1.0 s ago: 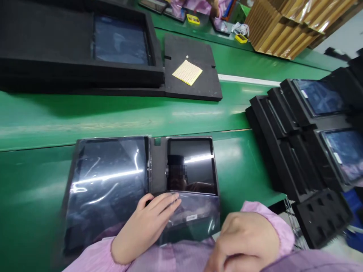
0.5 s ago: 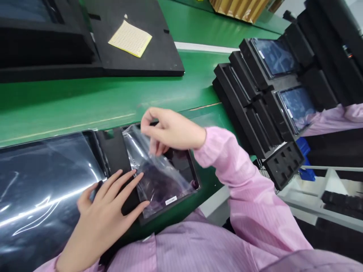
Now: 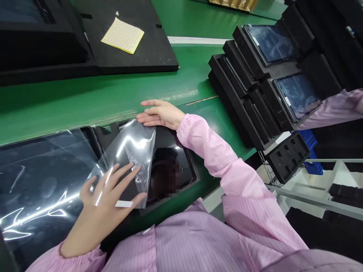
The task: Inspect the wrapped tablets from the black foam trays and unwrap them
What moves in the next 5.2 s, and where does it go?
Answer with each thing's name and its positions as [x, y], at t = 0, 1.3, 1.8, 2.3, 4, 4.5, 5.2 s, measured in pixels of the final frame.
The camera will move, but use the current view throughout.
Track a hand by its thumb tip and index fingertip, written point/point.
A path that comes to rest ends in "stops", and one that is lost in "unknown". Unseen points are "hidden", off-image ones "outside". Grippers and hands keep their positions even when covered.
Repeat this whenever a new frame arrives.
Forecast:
dark tablet with protective film: [43, 193] [69, 194] [59, 207] [18, 250] hidden hidden hidden
dark tablet with protective film: [162, 166] [155, 164] [144, 176] [36, 224] hidden hidden hidden
clear plastic film with white label: hidden [158, 159] [154, 164] [55, 208] hidden hidden hidden
left hand: [136, 186]/[140, 164] [46, 210]/[27, 213] [27, 224]/[30, 201] [8, 236]/[27, 217] unknown

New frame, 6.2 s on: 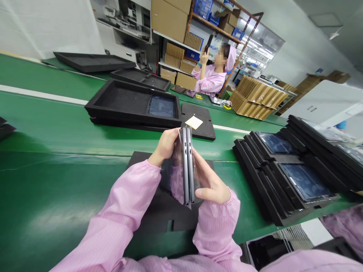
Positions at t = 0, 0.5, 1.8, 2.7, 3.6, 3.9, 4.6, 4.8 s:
dark tablet with protective film: [181, 166] [182, 167] [187, 173] [187, 181] [184, 184] [182, 187] [181, 190] [181, 191]
dark tablet with protective film: [190, 165] [191, 166] [199, 171] [201, 181] [196, 185] [193, 188] [191, 190] [191, 191]
left hand: [180, 127]/[181, 140] [180, 127]/[181, 141] [187, 133]/[181, 148] [190, 140]/[184, 154] [187, 141]/[184, 154] stops
right hand: [194, 195]/[187, 147] [194, 196]/[187, 149] [194, 211]/[195, 155] [194, 227]/[196, 161] unknown

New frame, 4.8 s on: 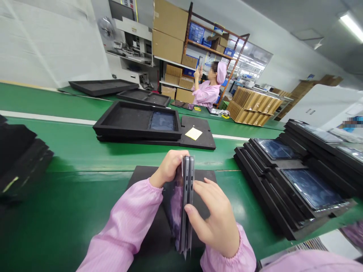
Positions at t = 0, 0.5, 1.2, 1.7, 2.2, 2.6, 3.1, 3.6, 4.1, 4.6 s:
dark tablet with protective film: [180, 202] [180, 202] [183, 202] [184, 201] [185, 202] [186, 204] [184, 202] [181, 206] [183, 218] [183, 227]
dark tablet with protective film: [189, 202] [190, 202] [192, 203] [193, 202] [194, 203] [196, 204] [193, 202] [189, 207] [193, 219] [194, 228]
left hand: [183, 154]/[183, 167] [183, 153]/[182, 167] [186, 154]/[184, 167] [187, 154]/[184, 166] [189, 156]/[185, 168] [190, 156]/[187, 169] [188, 155]/[185, 167] [184, 161]/[183, 170] [188, 172]/[185, 176] [189, 178]/[187, 182]
right hand: [189, 203]/[185, 187] [190, 202]/[183, 186] [196, 200]/[189, 187] [191, 202]/[189, 185] [192, 203]/[190, 189] [197, 204]/[193, 191] [188, 201]/[186, 187] [190, 210]/[185, 184] [189, 222]/[184, 194] [190, 231]/[185, 203]

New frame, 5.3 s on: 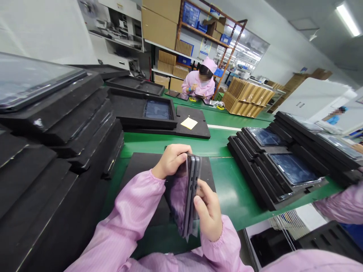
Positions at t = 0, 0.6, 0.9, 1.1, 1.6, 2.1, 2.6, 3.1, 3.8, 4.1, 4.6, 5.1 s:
dark tablet with protective film: [183, 195] [185, 193] [183, 193] [184, 190] [172, 170] [176, 164] [174, 163] [175, 163] [175, 163] [175, 162] [176, 162] [178, 165]
dark tablet with protective film: [194, 196] [198, 194] [196, 194] [197, 191] [179, 169] [181, 163] [178, 162] [179, 163] [180, 162] [179, 162] [180, 162] [184, 164]
left hand: [189, 154]/[185, 162] [194, 153]/[189, 161] [191, 153]/[187, 161] [179, 147]/[186, 152] [162, 122]/[166, 128] [174, 127]/[176, 127] [169, 125]/[172, 127] [170, 125]/[172, 127] [170, 124]/[173, 127] [170, 125]/[172, 127] [172, 125]/[173, 127] [178, 127]/[179, 128]
right hand: [194, 195]/[186, 182] [195, 193]/[189, 182] [188, 198]/[187, 182] [184, 198]/[189, 185] [175, 210]/[177, 185] [184, 190]/[180, 178] [182, 182]/[179, 178] [184, 182]/[180, 178] [186, 182]/[180, 179] [186, 180]/[179, 177] [187, 182]/[179, 178] [187, 184]/[181, 179]

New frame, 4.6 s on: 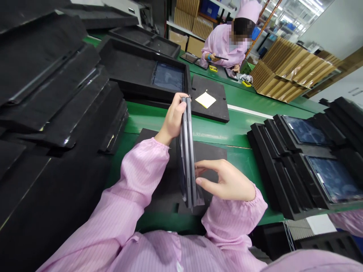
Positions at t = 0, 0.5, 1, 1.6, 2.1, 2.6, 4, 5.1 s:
dark tablet with protective film: [185, 153] [189, 159] [192, 166] [196, 175] [201, 173] [193, 142] [208, 157] [211, 171]
dark tablet with protective film: [192, 153] [197, 159] [200, 166] [204, 176] [211, 174] [204, 137] [224, 158] [228, 175]
left hand: [185, 99]/[187, 103] [195, 104]/[195, 106] [202, 114]/[202, 110] [211, 124]/[211, 119] [210, 122]/[214, 118] [171, 81]/[180, 113] unknown
right hand: [197, 180]/[187, 173] [197, 185]/[190, 174] [201, 190]/[191, 170] [200, 178]/[195, 148] [194, 162]/[194, 148] [194, 160]/[199, 146] [213, 225]/[202, 173] [229, 167]/[207, 152]

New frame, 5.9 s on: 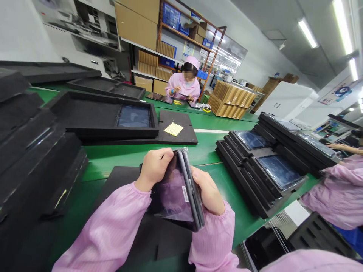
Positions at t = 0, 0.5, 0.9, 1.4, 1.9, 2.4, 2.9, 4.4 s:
dark tablet with protective film: [179, 190] [178, 190] [176, 193] [169, 200] [167, 188] [166, 189] [170, 188] [144, 202]
dark tablet with protective film: [193, 188] [192, 190] [190, 192] [183, 199] [178, 189] [177, 190] [182, 188] [156, 197]
left hand: [174, 149]/[166, 164] [169, 150]/[163, 166] [169, 149]/[161, 166] [166, 149]/[164, 164] [164, 142]/[159, 158] [162, 142]/[160, 159] [167, 145]/[160, 160] [137, 142]/[146, 148]
right hand: [191, 169]/[171, 169] [191, 170]/[170, 167] [190, 174]/[171, 166] [184, 180]/[170, 163] [178, 170]/[164, 159] [176, 171]/[163, 159] [179, 171]/[165, 164] [139, 256]/[143, 219]

